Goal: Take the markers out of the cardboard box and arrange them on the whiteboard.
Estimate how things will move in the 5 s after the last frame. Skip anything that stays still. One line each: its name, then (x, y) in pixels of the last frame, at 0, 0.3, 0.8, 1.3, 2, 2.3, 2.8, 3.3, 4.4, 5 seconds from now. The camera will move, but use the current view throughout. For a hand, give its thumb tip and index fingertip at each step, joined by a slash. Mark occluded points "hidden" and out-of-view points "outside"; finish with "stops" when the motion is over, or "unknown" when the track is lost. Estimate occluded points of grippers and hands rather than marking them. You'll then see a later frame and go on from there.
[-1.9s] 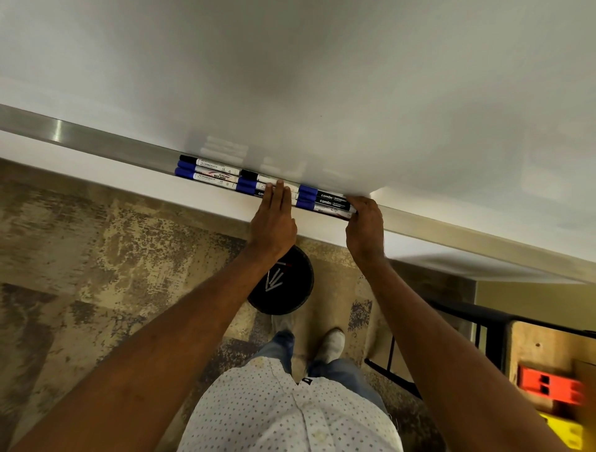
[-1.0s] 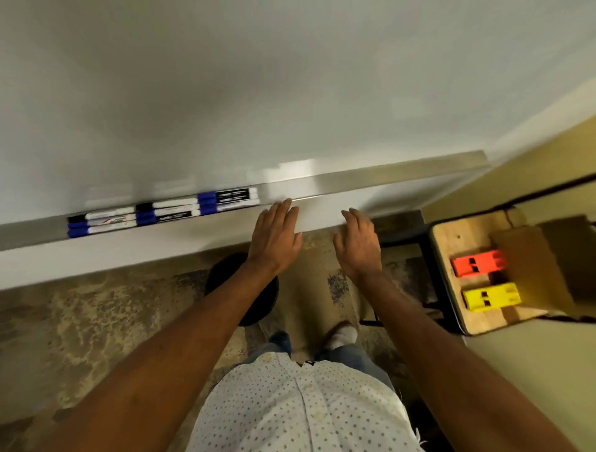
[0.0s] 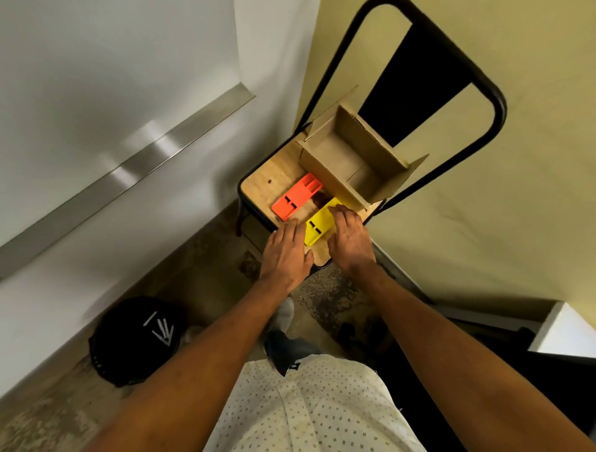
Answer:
yellow whiteboard eraser: (322, 221) (322, 221) (322, 221) (322, 221) (322, 221) (322, 221) (322, 221) (322, 221) (320, 225) (278, 235)
left hand: (312, 252)/(303, 223) (318, 230)/(305, 205) (314, 112)/(313, 117) (318, 124)/(318, 112) (321, 133)/(331, 139) (324, 116)/(327, 112) (335, 155)/(330, 137) (331, 173)/(326, 152) (309, 247)/(305, 220) (261, 255)/(254, 227)
right hand: (332, 237)/(334, 210) (336, 231)/(338, 211) (419, 182)/(419, 177) (388, 159)/(398, 155) (410, 159)/(424, 134) (410, 159)/(427, 138) (381, 187)/(384, 171) (384, 188)/(391, 164) (337, 234)/(323, 201) (294, 240)/(282, 215)

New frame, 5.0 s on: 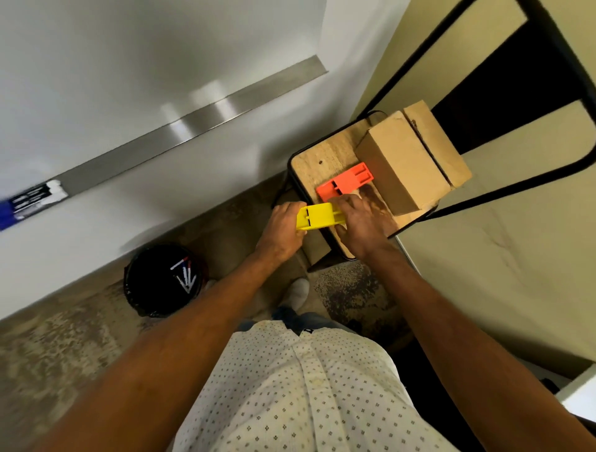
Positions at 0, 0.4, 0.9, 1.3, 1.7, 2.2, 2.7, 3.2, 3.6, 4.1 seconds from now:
yellow whiteboard eraser: (320, 216) (228, 202) (116, 178) (99, 164) stops
left hand: (299, 232)/(299, 203) (205, 225)/(198, 194) (93, 206)/(72, 172) (75, 194)/(58, 161) (75, 194)/(61, 164) (80, 192)/(67, 169) (91, 191)/(78, 167) (227, 185)/(221, 161) (310, 198)/(303, 169) (342, 203)/(332, 172)
right hand: (335, 225)/(330, 198) (248, 210)/(234, 183) (139, 189)/(117, 159) (120, 172)/(95, 146) (125, 170)/(102, 147) (120, 177)/(105, 152) (129, 181)/(120, 151) (269, 187)/(271, 158) (345, 197)/(348, 165) (360, 198)/(356, 166)

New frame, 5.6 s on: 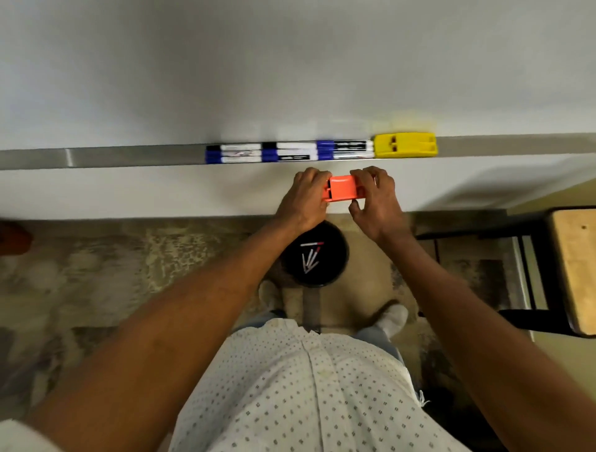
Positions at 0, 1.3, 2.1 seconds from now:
orange whiteboard eraser: (343, 187) (168, 149) (178, 150)
left hand: (320, 202)/(323, 170) (145, 170)/(150, 138) (159, 163)/(161, 139)
right hand: (350, 205)/(352, 174) (202, 165)/(182, 140) (198, 173)/(185, 154)

